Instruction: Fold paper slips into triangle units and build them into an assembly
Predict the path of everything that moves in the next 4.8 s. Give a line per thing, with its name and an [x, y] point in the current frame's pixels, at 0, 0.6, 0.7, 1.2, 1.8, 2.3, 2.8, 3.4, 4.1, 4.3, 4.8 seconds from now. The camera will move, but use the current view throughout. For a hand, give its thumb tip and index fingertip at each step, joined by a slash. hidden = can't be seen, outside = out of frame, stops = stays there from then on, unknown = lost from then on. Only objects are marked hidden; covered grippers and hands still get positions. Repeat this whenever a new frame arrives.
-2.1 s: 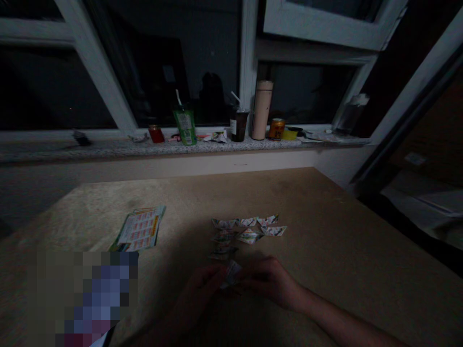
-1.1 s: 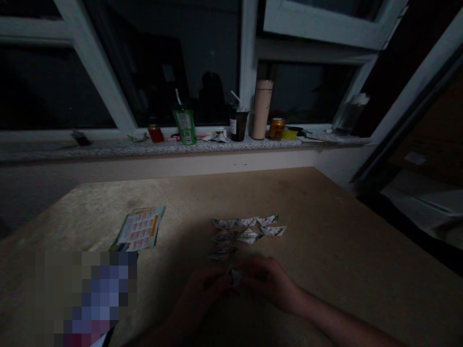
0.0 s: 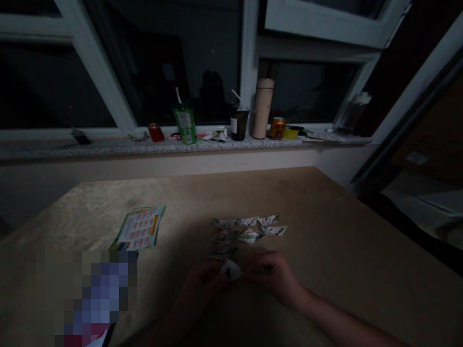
folded printed paper boat: [231, 270] [232, 272] [232, 272] [234, 273] [234, 272] [240, 278] [245, 280] [247, 284] [236, 273] stops
left hand: [229, 274]/[234, 277] [229, 269]/[232, 280] [229, 270]/[231, 282] [231, 275]/[234, 284] [230, 273]/[229, 298] [234, 277]/[231, 301] [236, 279]/[228, 305] [237, 290]/[228, 312] [238, 283]/[232, 300] [236, 279]/[232, 302] [237, 282]/[235, 293]
right hand: [241, 279]/[244, 282] [238, 280]/[241, 272] [238, 278]/[240, 271] [236, 280]/[239, 301] [237, 281]/[246, 299] [236, 290]/[239, 305] [234, 297]/[248, 303] [237, 300]/[248, 307] [242, 280]/[246, 294] [236, 283]/[247, 297] [239, 285]/[249, 304]

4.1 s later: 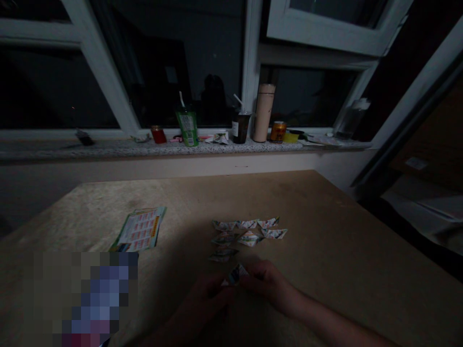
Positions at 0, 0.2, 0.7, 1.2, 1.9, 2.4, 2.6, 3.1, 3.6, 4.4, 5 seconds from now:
folded printed paper boat: [236, 276] [235, 277] [236, 278] [234, 279] [237, 293] [239, 288] [238, 286] [235, 285] [234, 278] [236, 280] [233, 282]
left hand: [238, 285]/[232, 303] [236, 282]/[232, 305] [237, 285]/[235, 295] [235, 284]/[231, 301] [236, 295]/[235, 303] [226, 276]/[233, 311] [224, 276]/[230, 302] [239, 303]/[237, 300] [240, 297]/[238, 288] [236, 297]/[235, 278] [234, 279]/[233, 270]
right hand: [242, 282]/[246, 297] [236, 285]/[246, 299] [239, 287]/[249, 307] [236, 287]/[238, 309] [236, 277]/[246, 294] [238, 272]/[240, 276] [239, 273]/[238, 273] [237, 284]/[231, 283] [235, 295]/[235, 279] [234, 294]/[238, 283] [237, 282]/[230, 270]

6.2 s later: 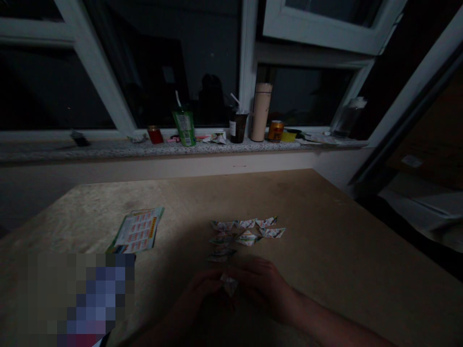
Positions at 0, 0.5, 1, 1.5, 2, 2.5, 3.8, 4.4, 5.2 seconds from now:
folded printed paper boat: [229, 283] [226, 277] [232, 287] [230, 294] [228, 304] hidden [230, 270] [231, 285] [229, 276]
right hand: [242, 286]/[225, 275] [237, 291]/[224, 279] [231, 298]/[246, 302] [230, 297]/[243, 313] [228, 304]/[242, 322] [228, 293]/[239, 314] [230, 282]/[236, 305] [228, 299]/[228, 319] [234, 294]/[236, 316]

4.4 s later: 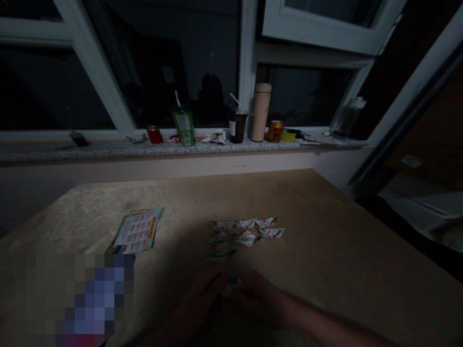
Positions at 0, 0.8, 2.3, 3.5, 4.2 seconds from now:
folded printed paper boat: [231, 285] [229, 276] [236, 292] [232, 287] [231, 289]
left hand: [228, 277]/[227, 291] [231, 276]/[236, 315] [237, 287]/[236, 315] [226, 280]/[230, 288] [227, 279]/[227, 286]
right hand: [228, 299]/[227, 320] [233, 294]/[235, 317] [233, 276]/[241, 294] [229, 285]/[231, 290] [232, 280]/[235, 290]

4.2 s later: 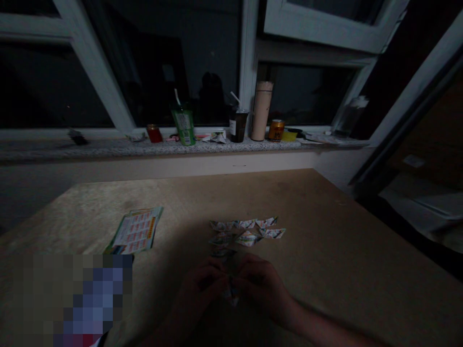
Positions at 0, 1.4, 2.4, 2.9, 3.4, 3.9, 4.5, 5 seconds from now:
folded printed paper boat: [231, 291] [225, 277] [228, 283] [226, 295] [235, 285] [234, 278] stops
left hand: [227, 280]/[226, 288] [227, 284]/[214, 284] [230, 281]/[231, 295] [232, 292]/[229, 297] [237, 288]/[235, 306] [229, 277]/[234, 295] [229, 275]/[228, 303] [218, 266]/[228, 305]
right hand: [232, 282]/[235, 292] [241, 269]/[248, 280] [236, 284]/[234, 292] [230, 294]/[244, 310] [233, 283]/[242, 298] [232, 284]/[245, 299] [236, 277]/[253, 295] [242, 266]/[252, 289]

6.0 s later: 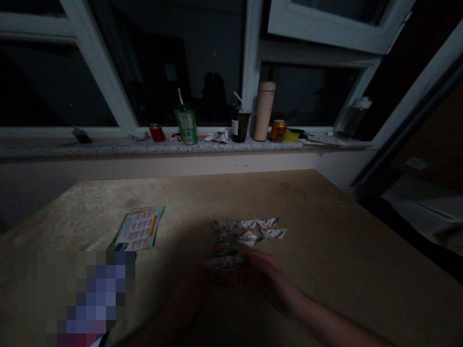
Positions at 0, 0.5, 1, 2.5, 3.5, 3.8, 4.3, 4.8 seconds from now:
folded printed paper boat: [225, 263] [228, 270] [229, 268] [235, 260] [256, 255] [255, 249] stops
right hand: [248, 257]/[239, 269] [248, 263]/[238, 261] [247, 259]/[239, 255] [253, 257]/[251, 255] [272, 251]/[273, 256] [270, 246]/[274, 251] [266, 243]/[269, 248] [266, 244]/[270, 250]

